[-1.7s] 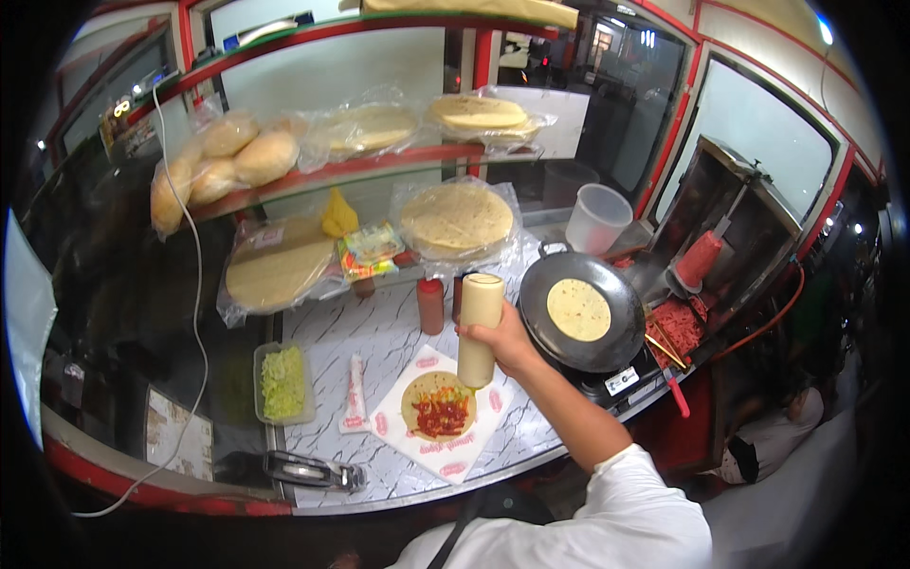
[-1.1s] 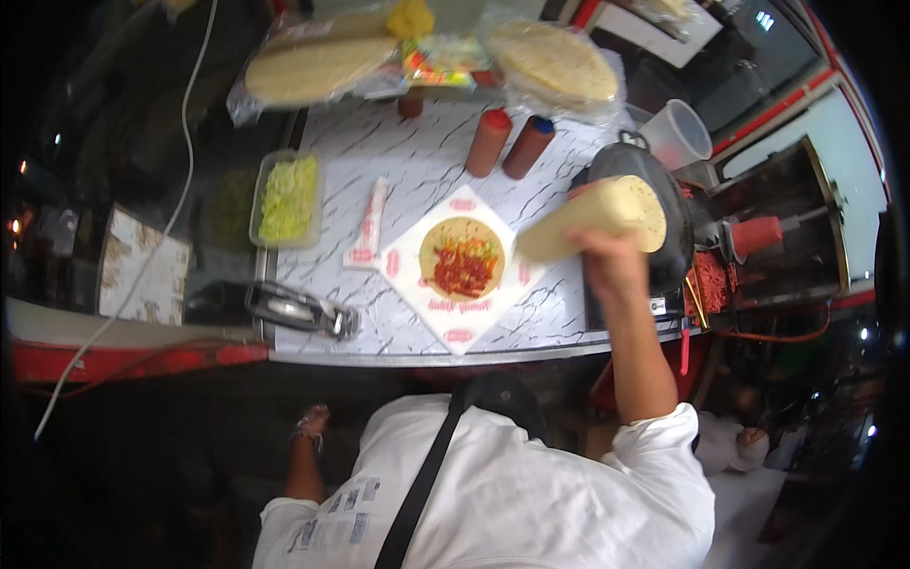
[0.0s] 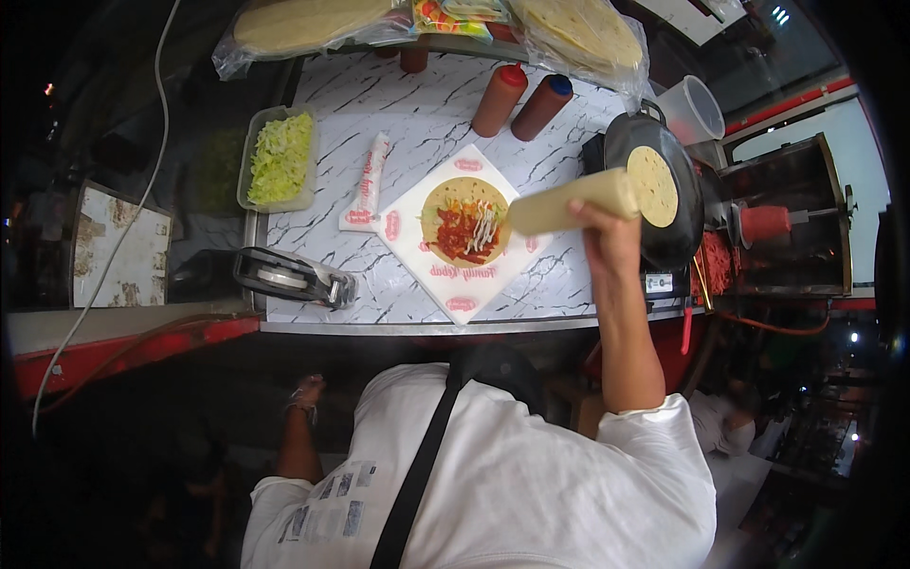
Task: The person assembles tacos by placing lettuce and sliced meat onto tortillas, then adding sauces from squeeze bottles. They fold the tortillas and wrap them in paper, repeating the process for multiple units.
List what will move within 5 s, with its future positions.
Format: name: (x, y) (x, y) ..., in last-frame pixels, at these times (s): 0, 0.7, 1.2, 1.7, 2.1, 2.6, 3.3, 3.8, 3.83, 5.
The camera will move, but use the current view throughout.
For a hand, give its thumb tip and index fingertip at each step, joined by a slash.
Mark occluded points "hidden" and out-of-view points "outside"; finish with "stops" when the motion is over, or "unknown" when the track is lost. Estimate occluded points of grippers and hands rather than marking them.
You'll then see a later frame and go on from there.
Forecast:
mayonnaise squeeze bottle with yellow cap: (572, 203) (550, 184) (571, 211) (437, 142) (398, 87) (409, 94) stops
gold metal tongs: (702, 282) (702, 282) (702, 282) (702, 282) (702, 282) (702, 262) (702, 269) (636, 163) (612, 134) (704, 243)
small round tortilla: (653, 185) (653, 185) (653, 185) (653, 185) (653, 185) (653, 185) (653, 185) (557, 139) (512, 116) hidden
left hand: (323, 382)/(321, 380) (324, 387)/(321, 385) (324, 380)/(322, 379) (314, 367)/(316, 366) (320, 387)/(317, 386) (323, 364)/(320, 358) (364, 382)/(362, 379) (346, 376)/(341, 372) (344, 378)/(339, 374) outside
right hand: (568, 211)/(588, 180) (538, 197)/(558, 166) (562, 216)/(583, 183) (460, 113)/(441, 114) (418, 89)/(405, 86) (695, 273)/(713, 269) (719, 302)/(727, 283) (672, 200)/(668, 181) (657, 180)/(649, 164) (708, 303)/(713, 283)

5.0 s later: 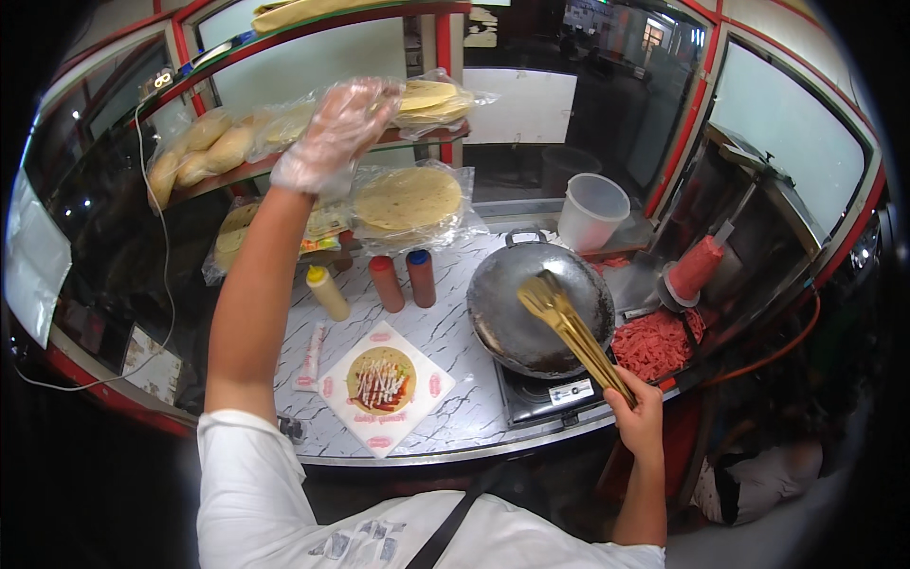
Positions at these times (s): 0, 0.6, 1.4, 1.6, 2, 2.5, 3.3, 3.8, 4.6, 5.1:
gold metal tongs: (576, 336) (671, 359) (648, 350) stops
tortilla filled with meat and sauce: (380, 380) (380, 380) (380, 380) (380, 380) (380, 380) (394, 380) (392, 381) (386, 378) (392, 390) (387, 398)
small round tortilla: (415, 97) (458, 83) (541, 301) stops
left hand: (382, 120)/(393, 98) (399, 78)/(407, 56) (330, 389)/(333, 396) (343, 385)/(349, 390) (354, 383)/(358, 387) (369, 384)/(369, 383) (366, 391)/(360, 388) (372, 406)/(379, 392) (378, 388)/(378, 381) (382, 407)/(387, 394)
right hand: (606, 391)/(611, 369) (687, 393)/(696, 375) (655, 370)/(671, 349) (633, 370)/(643, 351) (462, 394)/(472, 379) (435, 378)/(441, 372) (436, 391)/(441, 385) (401, 345)/(412, 336) (393, 375)/(401, 371) (384, 468)/(380, 459)

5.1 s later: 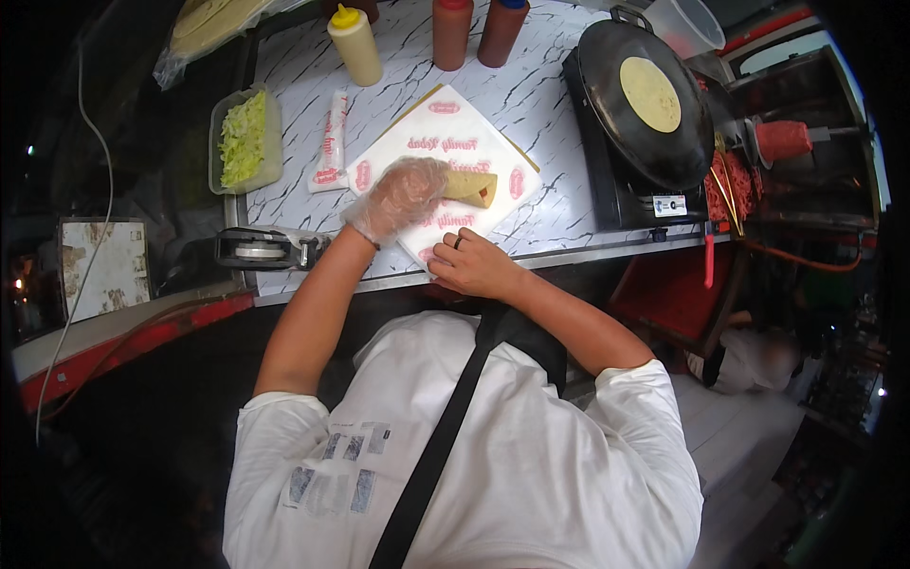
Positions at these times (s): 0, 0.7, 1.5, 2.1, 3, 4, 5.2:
tortilla filled with meat and sauce: (452, 186) (435, 219) (437, 197) hidden hidden hidden hidden
printed white wrapping paper: (444, 174) (444, 174) (446, 176) (439, 168) (441, 161) (427, 120) (323, 245)
left hand: (434, 197)/(442, 179) (418, 240)/(426, 228) (422, 211)/(426, 195) (419, 172)/(409, 170) (412, 196)/(414, 171) (411, 147)/(414, 128) (370, 281)/(369, 261)
right hand: (443, 281)/(440, 270) (450, 240)/(452, 232) (446, 185)/(453, 180) (447, 188)/(446, 173) (444, 196)/(428, 178) (443, 133)/(434, 113) (362, 242)/(348, 211)

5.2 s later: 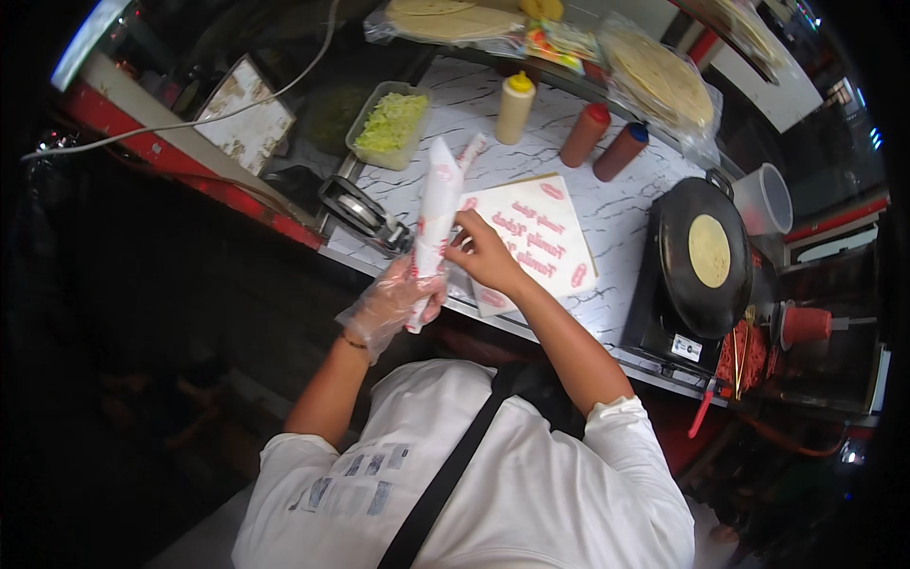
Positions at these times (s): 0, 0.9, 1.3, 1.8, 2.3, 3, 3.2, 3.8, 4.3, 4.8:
printed white wrapping paper: (432, 228) (321, 218) (380, 211) (515, 254) (565, 268) (531, 264) (528, 264) stops
left hand: (440, 279)/(445, 267) (343, 261)/(347, 256) (398, 257)/(395, 251) (486, 251)/(503, 292) (541, 273)/(563, 243) (503, 277)/(492, 288) (496, 274)/(483, 280) (510, 334)/(520, 296) stops
right hand: (442, 253)/(444, 225) (387, 248)/(387, 251) (409, 256)/(424, 262) (514, 267)/(525, 259) (551, 270)/(556, 245) (527, 289)/(535, 286) (513, 274)/(527, 251) (511, 268)/(522, 243) (365, 237)/(369, 235) (454, 261)/(456, 256)

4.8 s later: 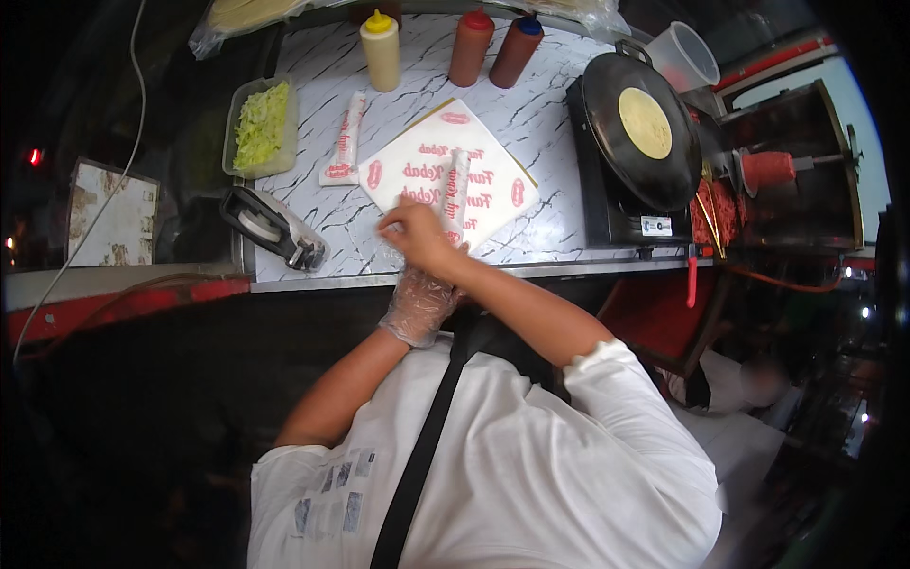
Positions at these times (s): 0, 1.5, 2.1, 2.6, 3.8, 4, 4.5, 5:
gold metal tongs: (711, 218) (714, 215) (696, 207) (667, 161) (676, 143) (703, 160) (672, 191) (521, 210)
printed white wrapping paper: (455, 199) (350, 129) (338, 142) (332, 124) (330, 145) stops
small round tortilla: outside outside outside outside (346, 40) (446, 130) (446, 184) (447, 179)
small round tortilla: (644, 122) (644, 122) (644, 122) (644, 122) (632, 96) (651, 99) (657, 135) (657, 135)
left hand: (467, 286)/(465, 244) (348, 143)/(348, 107) (411, 182)/(401, 154) (380, 126)/(371, 116) (269, 40)/(277, 29) (379, 108)/(383, 106) (410, 196)/(394, 169) (289, 126)/(282, 102)
right hand: (384, 234)/(384, 228) (711, 258)/(710, 258) (697, 239)/(712, 228) (696, 208)/(697, 190) (694, 187)/(693, 183) (718, 206)/(716, 201) (689, 246)/(694, 225) (563, 249)/(567, 225)

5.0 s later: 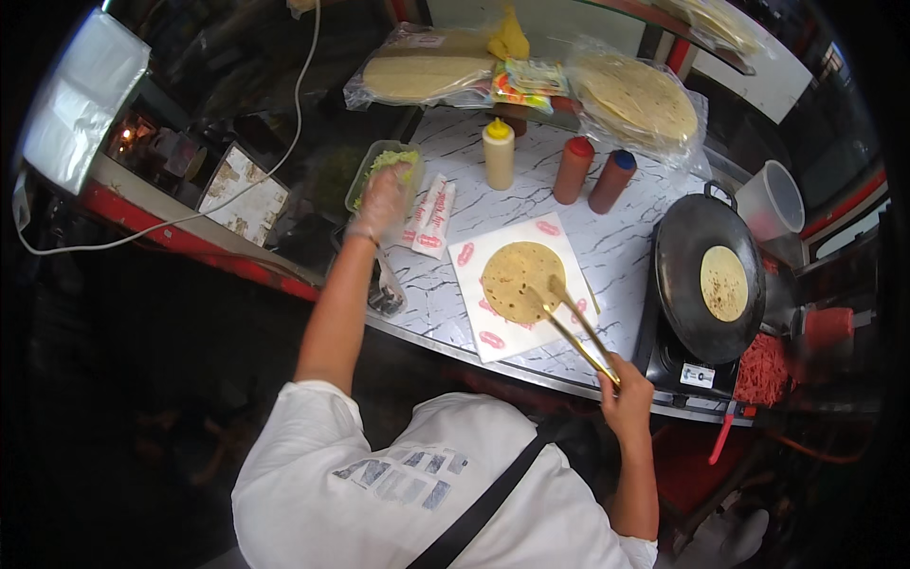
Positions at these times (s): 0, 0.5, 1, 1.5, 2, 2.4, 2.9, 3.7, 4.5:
gold metal tongs: (576, 329) (571, 320) (569, 314) (593, 325) (599, 332) (599, 338) (551, 312) (586, 321) (658, 334)
handful of shredded lettuce: hidden (379, 169) (378, 165) (367, 159) (374, 162) (518, 277) (508, 278) (522, 280) (522, 280)
left hand: (410, 190)/(410, 168) (378, 177)/(385, 168) (379, 174)/(381, 165) (360, 154)/(366, 144) (369, 160)/(376, 149) (514, 268)/(526, 258) (501, 258)/(512, 249) (503, 287)/(519, 267) (485, 271)/(492, 242)
right hand: (601, 374)/(612, 354) (592, 377)/(607, 357) (591, 373)/(608, 351) (616, 380)/(630, 360) (619, 384)/(636, 361) (614, 392)/(631, 370) (572, 358)/(580, 343) (601, 368)/(610, 351) (670, 397)/(684, 377)

